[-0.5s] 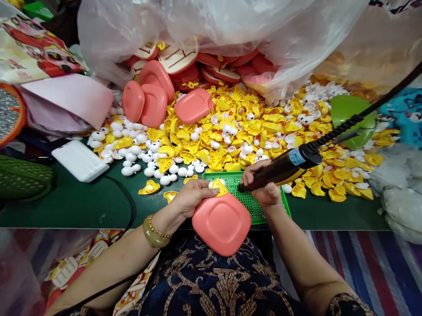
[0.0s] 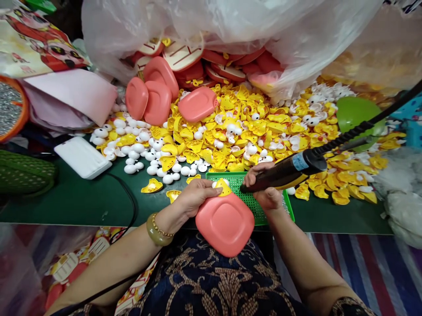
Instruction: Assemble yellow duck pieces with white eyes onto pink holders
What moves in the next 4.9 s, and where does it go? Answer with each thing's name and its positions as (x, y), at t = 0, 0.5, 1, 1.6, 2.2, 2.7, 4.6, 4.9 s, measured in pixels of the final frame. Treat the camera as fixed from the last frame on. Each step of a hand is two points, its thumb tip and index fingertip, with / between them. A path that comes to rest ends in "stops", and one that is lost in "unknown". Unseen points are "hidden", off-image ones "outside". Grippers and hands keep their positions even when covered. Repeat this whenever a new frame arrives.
pink holder with yellow duck head: (225, 223) (223, 228) (222, 229) (224, 226) (223, 227) (223, 228) (186, 205) hidden
black electric screwdriver: (285, 173) (309, 200) (283, 191) (301, 179) (282, 176) (333, 188) (331, 116) (331, 116)
left hand: (227, 191)/(223, 194) (225, 193)/(212, 196) (225, 193)/(217, 197) (227, 191)/(218, 197) (226, 193)/(220, 197) (225, 195)/(212, 198) (175, 176)/(173, 174) unknown
right hand: (271, 191)/(259, 170) (311, 238)/(267, 185) (270, 227)/(240, 180) (290, 202)/(270, 173) (261, 193)/(253, 170) (328, 219)/(287, 171) (280, 146)/(269, 129) (303, 127)/(306, 122)

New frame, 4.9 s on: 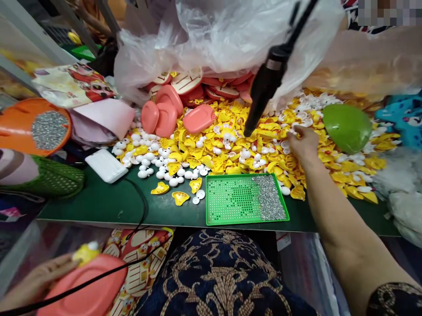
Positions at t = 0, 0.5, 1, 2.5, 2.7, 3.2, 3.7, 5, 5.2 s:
pink holder: (199, 118) (199, 118) (200, 117) (210, 230) (214, 236) (220, 243) (219, 222) (220, 221) (222, 226)
yellow duck back piece: hidden hidden hidden (244, 184) (247, 182) (237, 208) (235, 186) stops
right hand: (293, 132)/(296, 128) (270, 136)/(278, 132) unknown

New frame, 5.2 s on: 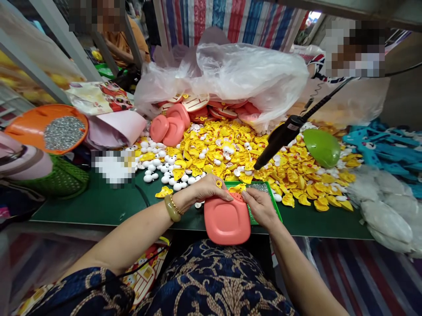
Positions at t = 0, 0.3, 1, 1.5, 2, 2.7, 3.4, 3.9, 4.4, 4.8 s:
pink holder: (227, 219) (229, 219) (229, 219) (227, 217) (227, 215) (220, 213) (222, 215) (220, 219) (218, 222) (211, 218)
yellow duck back piece: (239, 188) (240, 188) (239, 189) (238, 187) (236, 185) (224, 184) (223, 186) hidden hidden hidden
yellow duck face piece: hidden hidden hidden hidden hidden (245, 176) (237, 194) (221, 191) (218, 194) (217, 189)
left hand: (233, 200)/(227, 195) (233, 199)/(228, 195) (233, 199)/(227, 194) (232, 197)/(227, 193) (231, 195)/(225, 192) (222, 193)/(222, 189) (223, 194)/(223, 190) (220, 197)/(223, 192) (220, 198)/(221, 193) (216, 196)/(217, 190)
right hand: (242, 191)/(249, 204) (243, 193)/(249, 206) (242, 193)/(248, 206) (241, 191)/(244, 203) (239, 189)/(239, 199) (246, 183)/(245, 181) (237, 198)/(233, 188) (223, 197)/(215, 188) (224, 196)/(214, 192) (219, 195)/(217, 191)

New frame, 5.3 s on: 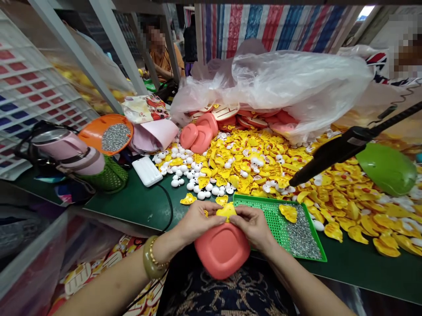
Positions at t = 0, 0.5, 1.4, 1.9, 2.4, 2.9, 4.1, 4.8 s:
pink holder: (222, 248) (205, 254) (230, 228) (230, 212) (233, 212) (249, 237) (255, 240) (244, 243)
yellow duck back piece: hidden hidden hidden hidden hidden hidden (253, 205) (239, 206)
yellow duck face piece: (226, 212) (213, 224) (262, 243) (260, 230) (265, 228) (252, 214) hidden hidden
white eye piece: hidden hidden (265, 233) (262, 222) (266, 218) (256, 205) (253, 199) (240, 200)
green perforated screw tray: (277, 226) (277, 226) (277, 226) (277, 226) (277, 226) (277, 226) (266, 217) (266, 209)
left hand: (229, 220)/(230, 216) (213, 233)/(217, 224) (247, 247)/(268, 232) (244, 232)/(266, 217) (250, 229)/(268, 218) (261, 226)/(266, 213) (259, 209)/(251, 209) (243, 208)/(236, 210)
right hand: (229, 218)/(227, 218) (217, 190)/(215, 186) (267, 236)/(260, 226) (266, 223)/(256, 216) (270, 220)/(259, 205) (261, 213)/(256, 196) (308, 220)/(303, 217) (249, 178)/(245, 167)

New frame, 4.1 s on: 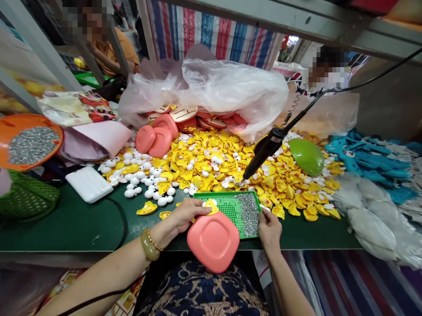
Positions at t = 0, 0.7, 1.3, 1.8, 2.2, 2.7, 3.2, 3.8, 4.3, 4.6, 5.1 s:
black electric screwdriver: (264, 152) (264, 152) (264, 152) (264, 152) (277, 168) (259, 173) (248, 196) (243, 195) (251, 196) (225, 201) (208, 201)
pink holder: (213, 241) (202, 247) (203, 246) (201, 238) (202, 238) (203, 238) (205, 238) (205, 238) (204, 240) stops
yellow duck back piece: (211, 207) (197, 211) (198, 212) (197, 207) (199, 206) (202, 205) (204, 206) (203, 207) stops
white eye piece: (210, 202) (198, 205) (199, 205) (198, 201) (200, 201) (203, 201) (204, 202) (204, 202) (202, 202) (201, 203) hidden
green perforated screw tray: (228, 215) (221, 209) (221, 209) (220, 199) stops
left hand: (216, 210)/(209, 211) (200, 213)/(195, 216) (199, 217)/(202, 216) (199, 214)/(198, 211) unknown
right hand: (260, 211)/(258, 209) (211, 181)/(206, 171) (213, 151)/(213, 146) (219, 219)/(211, 206) (254, 171)/(262, 170) (248, 181)/(246, 170) (244, 202)/(237, 187) (239, 201)/(234, 188) (260, 208)/(243, 185) (237, 215)/(224, 188) (222, 219)/(210, 191)

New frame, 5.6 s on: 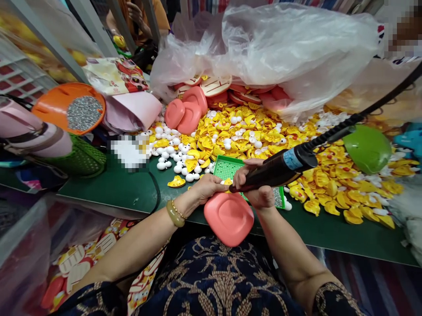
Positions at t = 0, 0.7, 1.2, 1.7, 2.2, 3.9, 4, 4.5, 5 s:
black electric screwdriver: (274, 170) (299, 180) (295, 178) (297, 161) (269, 156) (348, 112) stops
pink holder: (189, 117) (189, 117) (189, 117) (189, 117) (189, 117) (189, 117) (189, 117) (185, 107) (165, 118)
yellow duck face piece: hidden hidden hidden hidden hidden hidden hidden (254, 190) (240, 178)
right hand: (270, 193)/(247, 165) (290, 195)/(275, 173) (285, 194)/(274, 173) (291, 190)/(267, 158) (262, 185)/(245, 156) (307, 132)/(318, 135) (354, 129)/(352, 140) (252, 194)/(255, 189) (257, 186)/(255, 187)

